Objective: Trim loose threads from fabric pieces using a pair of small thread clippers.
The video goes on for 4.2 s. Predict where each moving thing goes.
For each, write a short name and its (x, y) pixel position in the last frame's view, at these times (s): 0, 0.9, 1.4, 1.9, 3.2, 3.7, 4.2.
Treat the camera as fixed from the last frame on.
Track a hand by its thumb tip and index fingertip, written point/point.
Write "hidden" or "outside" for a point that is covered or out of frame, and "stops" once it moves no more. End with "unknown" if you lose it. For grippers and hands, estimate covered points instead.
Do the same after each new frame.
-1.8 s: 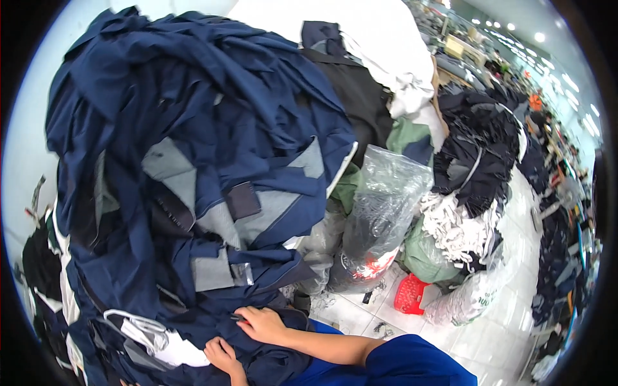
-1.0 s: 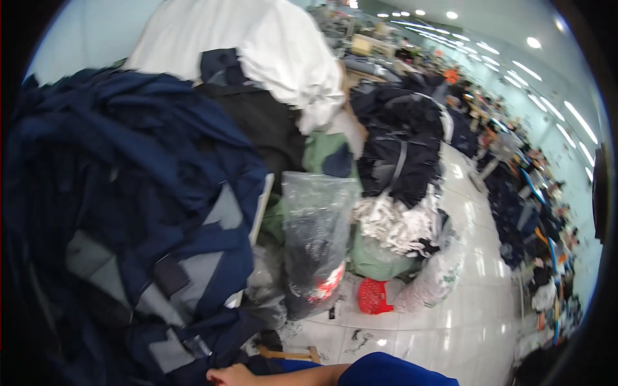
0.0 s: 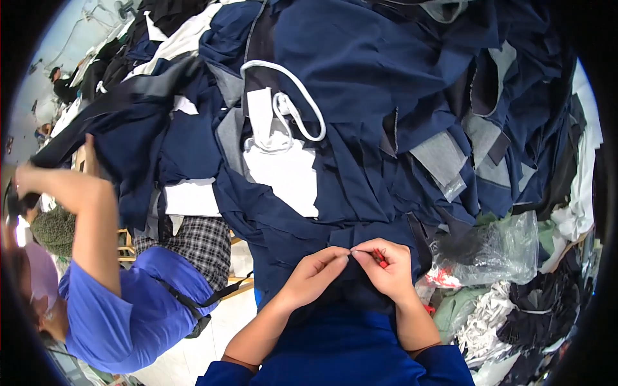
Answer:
navy garment with grey lining: (323, 256) (336, 252) (347, 256) (349, 255) (352, 237) (368, 245) (354, 267)
red thread clippers: (380, 259) (413, 281) (427, 277) (434, 278) hidden hidden hidden
left hand: (344, 258)/(351, 257) (363, 278)/(365, 270) (363, 284)/(370, 275) (361, 282)/(367, 280) (264, 214)/(247, 195) (305, 237)/(292, 212) (225, 238)/(224, 211)
right hand: (357, 256)/(357, 250) (392, 271)/(394, 265) (406, 273)/(405, 269) (409, 275)/(412, 272) (539, 297)/(543, 281) (538, 296)/(544, 282) (547, 297)/(553, 276)

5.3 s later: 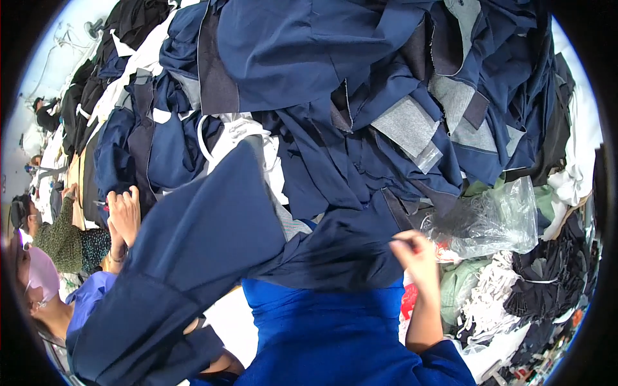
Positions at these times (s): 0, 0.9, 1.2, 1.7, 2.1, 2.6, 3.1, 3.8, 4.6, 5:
navy garment with grey lining: (251, 256) (317, 268) (310, 259) (287, 254) (303, 256) (289, 255) (284, 255) (284, 258) stops
red thread clippers: hidden hidden hidden (375, 251) (424, 264) (387, 275) (388, 268) (368, 275) stops
left hand: (127, 203)/(127, 191) (239, 288)/(241, 243) (302, 270)/(296, 226) (345, 294)/(355, 261) (347, 261)/(341, 235) (343, 275)/(341, 243) (325, 262)/(332, 260) (320, 260)/(335, 257) stops
right hand: (393, 246)/(397, 238) (410, 314)/(385, 306) (375, 304)/(353, 294) (360, 244)/(367, 243) (401, 257)/(399, 247) (360, 272)/(359, 266) (374, 278)/(392, 248) (358, 278)/(354, 248) (360, 275)/(351, 254) (357, 275)/(350, 255)

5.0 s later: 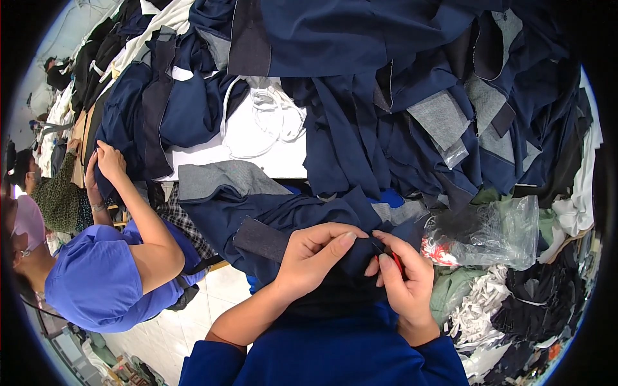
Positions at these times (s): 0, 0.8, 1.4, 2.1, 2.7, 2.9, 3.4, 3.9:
red thread clippers: (392, 257) (391, 257) (391, 255) (373, 249) (374, 254) (375, 249) (376, 251) (397, 248)
left hand: (349, 236)/(363, 234) (351, 236)/(365, 234) (353, 241)/(365, 234) (356, 246)/(363, 233) (354, 248)/(362, 237) (357, 248)/(364, 239) (355, 251)/(363, 241) (350, 247)/(358, 239)
right hand: (380, 258)/(376, 236) (379, 258)/(375, 234) (378, 254)/(374, 236) (369, 255)/(382, 207) (381, 252)/(376, 210) (379, 253)/(377, 209) (368, 262)/(360, 234) (373, 254)/(371, 230)

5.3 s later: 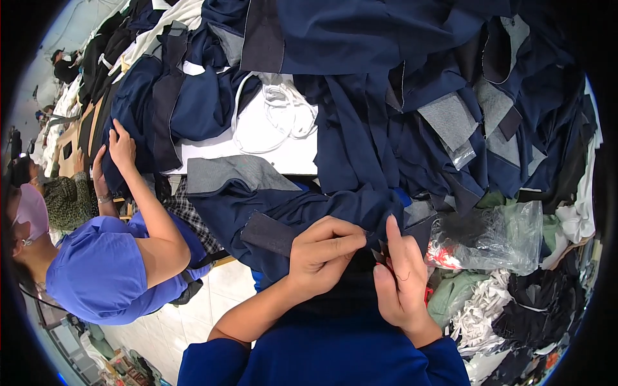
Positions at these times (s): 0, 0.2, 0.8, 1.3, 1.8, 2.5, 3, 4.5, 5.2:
left hand: (357, 246)/(367, 239) (357, 246)/(367, 240) (352, 250)/(367, 242) (346, 247)/(359, 246) (345, 248)/(360, 245) (345, 247)/(358, 243) (352, 255)/(368, 251) (344, 251)/(360, 249) (350, 257)/(365, 259)
right hand: (375, 266)/(390, 218) (375, 263)/(390, 217) (376, 260)/(384, 224) (372, 267)/(376, 234) (374, 267)/(376, 236) (375, 266)/(378, 236) (380, 257)/(388, 224) (374, 267)/(378, 239) (377, 253)/(378, 230)

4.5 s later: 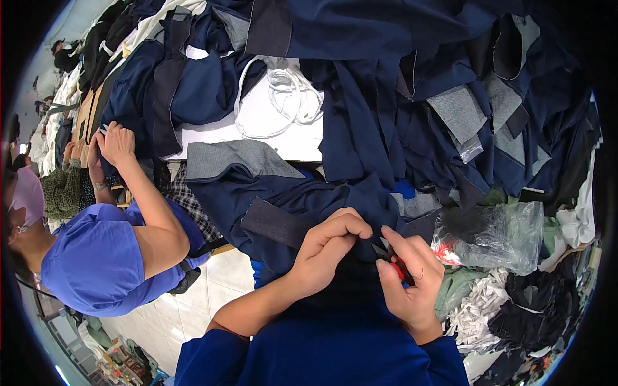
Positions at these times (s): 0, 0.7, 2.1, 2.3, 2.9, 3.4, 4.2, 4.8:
red thread clippers: (391, 262) (386, 244) (398, 258) (395, 263) (396, 246) (428, 217) (422, 245) (401, 268)
left hand: (350, 241)/(367, 239) (356, 248)/(371, 250) (355, 247)/(368, 245) (350, 241)/(363, 237) (353, 246)/(365, 241) (359, 250)/(372, 246) (360, 245)/(370, 231) (375, 251)/(372, 249)
right hand: (381, 259)/(386, 230) (384, 245)/(386, 221) (383, 255)/(389, 225) (381, 258)/(387, 230) (382, 242)/(388, 212) (407, 211)/(396, 216) (399, 229)/(407, 222) (387, 250)/(386, 239)

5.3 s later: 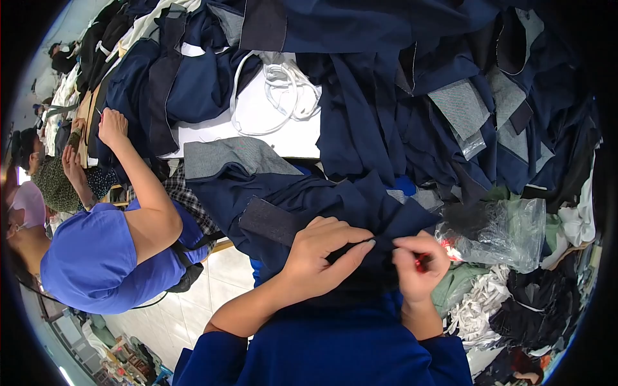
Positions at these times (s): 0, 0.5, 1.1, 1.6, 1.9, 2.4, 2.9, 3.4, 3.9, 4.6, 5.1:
navy garment with grey lining: (312, 220) (313, 217) (313, 219) (313, 218) (320, 224) (322, 235) (383, 188) (428, 178) (426, 185) (320, 209) (307, 205)
red thread clippers: (420, 262) (397, 256) (403, 251) (432, 234) (449, 233) hidden hidden hidden hidden (411, 286) (388, 270)
left hand: (365, 247)/(368, 240) (363, 236)/(366, 226) (368, 241)/(372, 231) (354, 249)/(354, 243) (280, 250)/(266, 227) (296, 273)/(320, 233) (292, 223)/(290, 201) (256, 191)/(263, 188) (350, 261)/(370, 234) (201, 160)/(252, 133) (210, 182)/(215, 172)
right hand: (399, 246)/(404, 238) (385, 260)/(397, 243) (387, 251)/(396, 238) (425, 243)/(432, 227) (436, 219)/(444, 216) (333, 273)/(329, 242) (392, 225)/(388, 175) (423, 261)/(419, 223) (390, 254)/(393, 219) (408, 287)/(401, 277) (392, 272)/(383, 265)

